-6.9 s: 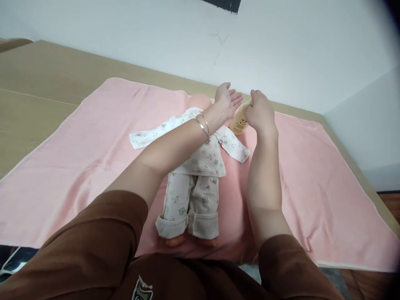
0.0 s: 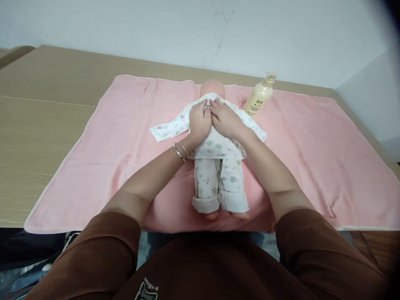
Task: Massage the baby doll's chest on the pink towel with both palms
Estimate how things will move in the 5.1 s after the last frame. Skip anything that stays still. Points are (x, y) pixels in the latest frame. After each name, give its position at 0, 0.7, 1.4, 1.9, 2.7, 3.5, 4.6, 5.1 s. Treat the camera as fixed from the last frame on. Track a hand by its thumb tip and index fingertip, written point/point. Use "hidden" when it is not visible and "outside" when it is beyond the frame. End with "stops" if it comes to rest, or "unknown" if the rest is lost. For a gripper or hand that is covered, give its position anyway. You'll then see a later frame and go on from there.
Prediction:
left hand: (207, 109)/(209, 101) (210, 108)/(212, 102) (212, 109)/(211, 103) (217, 115)/(215, 116) (212, 108)/(210, 110) (211, 112)/(211, 113) (214, 111)/(214, 111) (213, 110)/(211, 110)
right hand: (212, 114)/(209, 103) (217, 108)/(219, 100) (213, 118)/(216, 105) (215, 104)/(220, 107) (215, 105)/(220, 110) (217, 108)/(221, 112) (216, 105)/(219, 110) (216, 104)/(220, 108)

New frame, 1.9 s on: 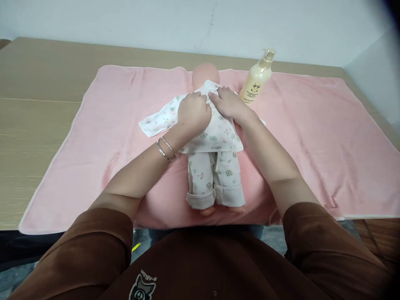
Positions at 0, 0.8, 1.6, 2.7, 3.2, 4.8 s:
left hand: (209, 104)/(207, 106) (203, 97)/(202, 99) (203, 101)/(203, 102) (206, 100)/(206, 101) (205, 98)/(203, 99) (205, 104)/(200, 96)

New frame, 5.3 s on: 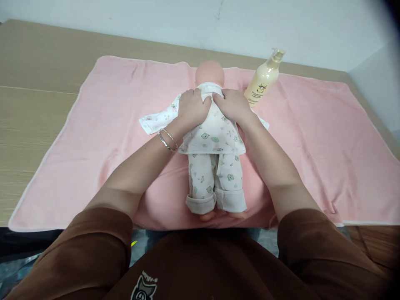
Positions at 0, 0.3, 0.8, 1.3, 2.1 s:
left hand: (208, 96)/(203, 97) (207, 99)/(204, 97) (204, 95)/(202, 99) (207, 95)/(204, 98) (214, 99)/(212, 100)

